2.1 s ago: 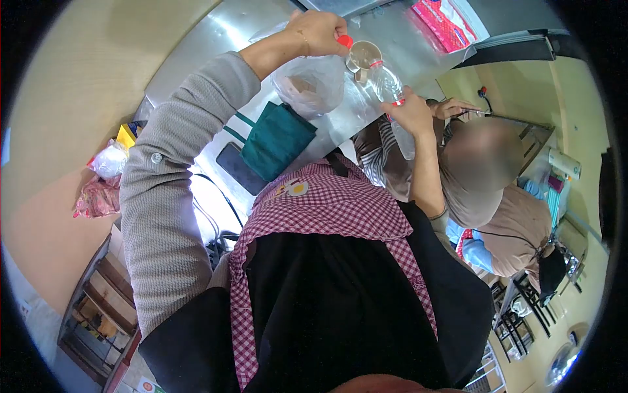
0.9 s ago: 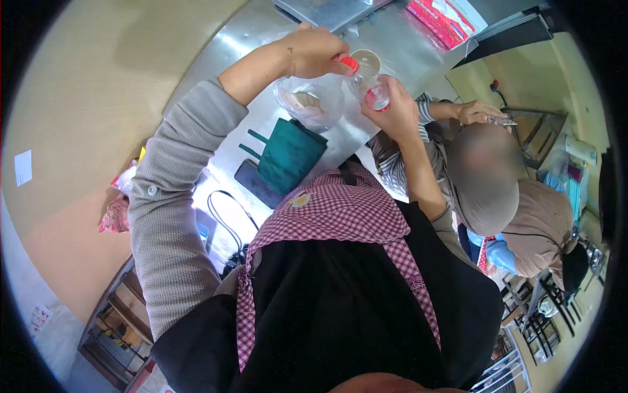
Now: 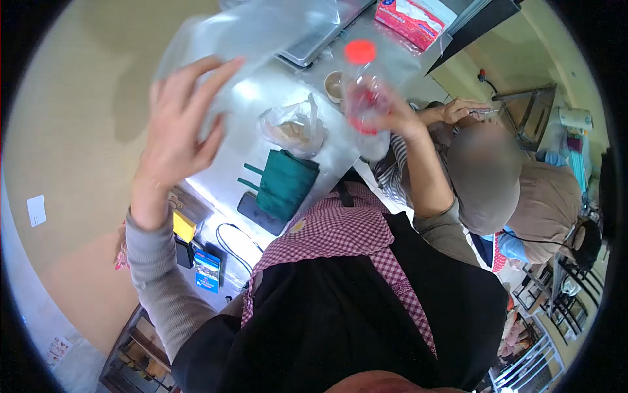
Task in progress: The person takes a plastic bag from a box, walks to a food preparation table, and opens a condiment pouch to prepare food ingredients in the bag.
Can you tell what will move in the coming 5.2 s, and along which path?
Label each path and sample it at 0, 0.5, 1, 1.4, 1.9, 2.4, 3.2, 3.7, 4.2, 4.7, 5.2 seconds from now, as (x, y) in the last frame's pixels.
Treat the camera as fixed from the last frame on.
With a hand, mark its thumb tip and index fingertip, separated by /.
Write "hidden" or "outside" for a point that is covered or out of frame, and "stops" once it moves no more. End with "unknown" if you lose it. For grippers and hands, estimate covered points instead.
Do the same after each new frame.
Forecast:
clear plastic bag: (240, 39) (140, 199) (154, 218) (173, 233) (183, 242) (200, 270) (262, 358) (303, 371) stops
beige mug with cartoon print: (336, 86) (336, 86) (336, 86) (336, 86) (337, 84) (328, 80) (236, 289) (281, 375) (295, 386) (289, 389) (286, 390)
clear water bottle: (366, 102) (391, 13) (382, 10) (380, 9) (380, 9) (380, 9) (380, 9) (380, 9) hidden hidden hidden
red bottle cap: (360, 52) outside outside outside outside outside outside outside hidden hidden hidden
left hand: (210, 121)/(238, 67) (147, 242)/(127, 206) (161, 258)/(139, 228) (177, 266)/(153, 239) (191, 273)/(167, 245) (209, 292)/(184, 270) (285, 365)/(265, 367) (310, 372)/(297, 376) (314, 368)/(302, 374) stops
right hand: (363, 127)/(353, 94) (376, 10)/(396, 4) (367, 29)/(395, 22) (364, 101)/(364, 97) (339, 102)/(335, 105) (334, 95)/(329, 101) (260, 280)/(270, 279) (284, 373)/(286, 370) outside/(292, 388) outside outside

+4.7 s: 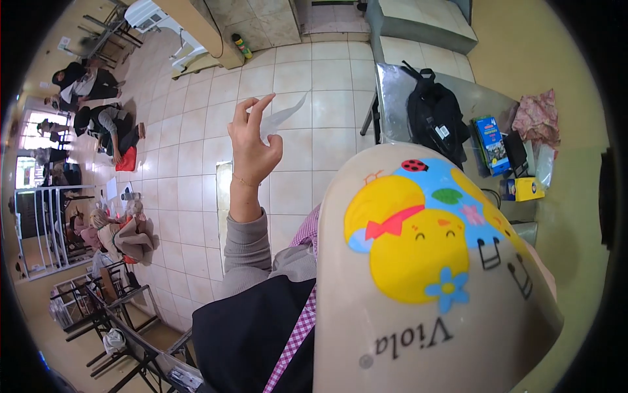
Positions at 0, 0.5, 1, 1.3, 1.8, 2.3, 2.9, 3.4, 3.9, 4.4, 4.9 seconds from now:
clear plastic bag: (282, 116) (274, 120) (231, 161) (213, 203) (213, 217) (215, 202) (215, 197) (222, 184) (227, 178) (232, 173) (238, 163)
beige mug with cartoon print: (432, 270) (442, 256) (414, 249) (394, 254) (407, 248) (413, 248) (414, 244) (434, 234) (444, 218) (450, 231) (462, 243)
left hand: (267, 136)/(274, 96) (262, 140)/(262, 101) (225, 184)/(209, 148) (210, 220)/(185, 191) (214, 229)/(186, 201) (217, 222)/(191, 193) (218, 214)/(191, 186) (223, 203)/(197, 171) (228, 194)/(205, 161) (233, 187)/(211, 153) (239, 179)/(221, 142)
right hand: (461, 337)/(473, 307) (474, 351)/(492, 333) (451, 339)/(464, 336) (455, 345)/(451, 359) (461, 335)/(466, 347) (459, 345)/(468, 346) (457, 334)/(474, 340) (487, 310)/(485, 322) (487, 312)/(501, 310) (480, 327)/(501, 341) (467, 354)/(491, 364)

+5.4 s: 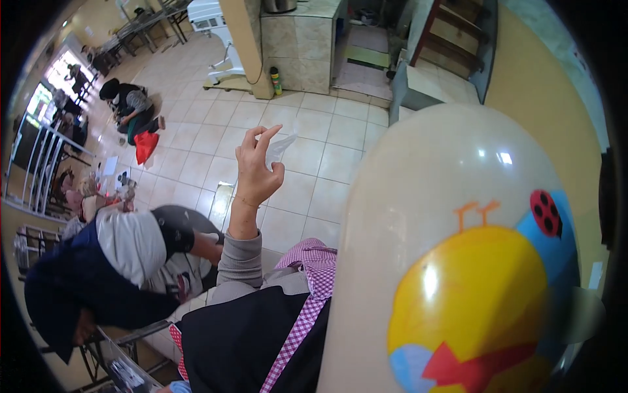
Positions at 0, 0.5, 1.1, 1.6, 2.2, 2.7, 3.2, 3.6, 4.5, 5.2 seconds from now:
clear plastic bag: (281, 147) (336, 137) (384, 187) (298, 129) (226, 88) (245, 45) (248, 38) (251, 14) (231, 14) (192, 33)
beige mug with cartoon print: (453, 253) (451, 289) (478, 240) (451, 199) (369, 77) (350, 34) (326, 5) outside (313, 3) hidden
left hand: (273, 164)/(280, 127) (345, 182)/(362, 156) (377, 192)/(398, 178) (345, 134)/(363, 119) (242, 86)/(248, 72) (260, 45)/(264, 34) (246, 40)/(248, 33) (249, 18)/(252, 11) (226, 17)/(218, 17) (184, 38)/(178, 42)
right hand: (464, 338)/(488, 344) (482, 312)/(492, 299) (480, 259)/(474, 267) (455, 209)/(448, 218) (371, 78)/(367, 85) (351, 34)/(351, 39) (326, 5)/(327, 9) outside/(322, 1) outside (201, 30)/(197, 29)

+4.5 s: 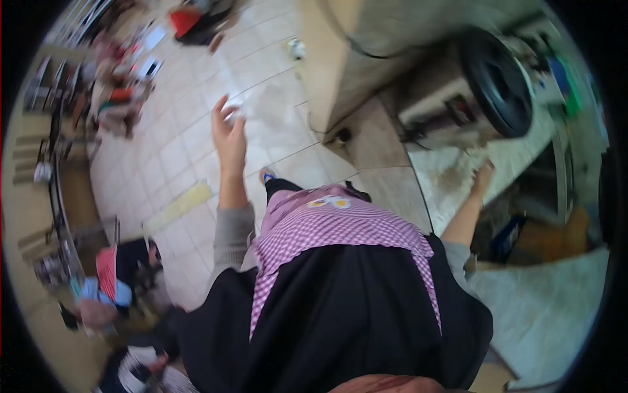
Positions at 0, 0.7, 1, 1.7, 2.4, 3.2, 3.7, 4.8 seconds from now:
clear plastic bag: (267, 106) (167, 105) (174, 85) outside outside outside outside outside
left hand: (242, 118)/(227, 97) (153, 109)/(150, 99) (162, 91)/(161, 83) (166, 1)/outside outside outside outside outside
right hand: (487, 158)/(489, 158) (183, 112)/(175, 107) (190, 76)/(187, 67) outside outside outside outside outside

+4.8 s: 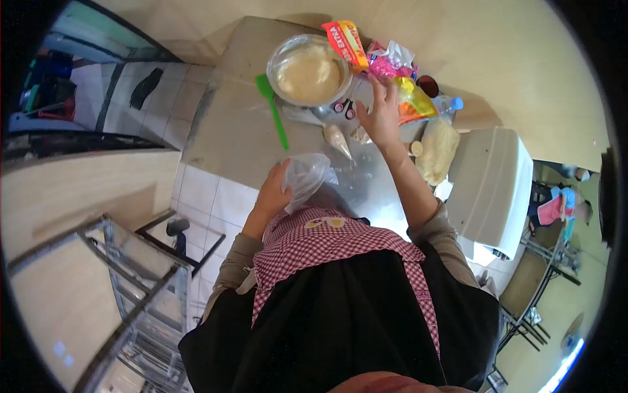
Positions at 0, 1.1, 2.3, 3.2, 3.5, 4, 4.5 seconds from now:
clear plastic bag: (308, 177) (305, 148) (373, 166) (391, 203) (396, 215) (397, 171) (401, 182)
orange and red condiment pouch: (345, 44) (374, 26) (351, 191) (386, 211) (386, 224) (391, 230) (387, 227)
left hand: (287, 187)/(289, 160) (288, 156)/(294, 129) (373, 186)/(354, 153) (422, 206)/(409, 213) (419, 202)/(408, 210) (384, 182)/(390, 156) (388, 191)/(396, 169)
right hand: (361, 102)/(373, 76) (393, 5)/(388, 2) (378, 197)/(378, 173) (419, 216)/(409, 214) (413, 234)/(400, 225) (413, 233)/(395, 227) (410, 228)/(392, 225)

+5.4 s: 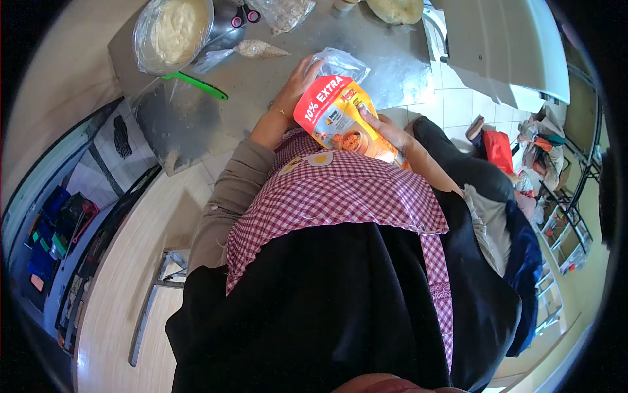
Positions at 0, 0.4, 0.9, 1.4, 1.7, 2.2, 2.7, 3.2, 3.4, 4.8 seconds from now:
clear plastic bag: (341, 65) (338, 65) (343, 71) (349, 70) (349, 70) (334, 71) (338, 70) (338, 72) (336, 71) (326, 65)
orange and red condiment pouch: (345, 120) (341, 119) (348, 121) (346, 115) (347, 116) (347, 118) (346, 117) (343, 117) (342, 116) (332, 109)
left hand: (326, 89)/(324, 59) (315, 86)/(321, 63) (325, 93)/(327, 64) (332, 100)/(330, 61) (334, 104)/(330, 61) (315, 94)/(321, 69) (319, 102)/(326, 68) (315, 105)/(327, 69) stops
right hand: (361, 110)/(357, 122) (359, 106)/(356, 128) (364, 109)/(359, 129) (357, 127)/(353, 107) (355, 132)/(349, 116) (356, 123)/(349, 118) (352, 119)/(347, 117) (347, 117)/(346, 117) (346, 117)/(346, 118) (335, 111)/(332, 92)

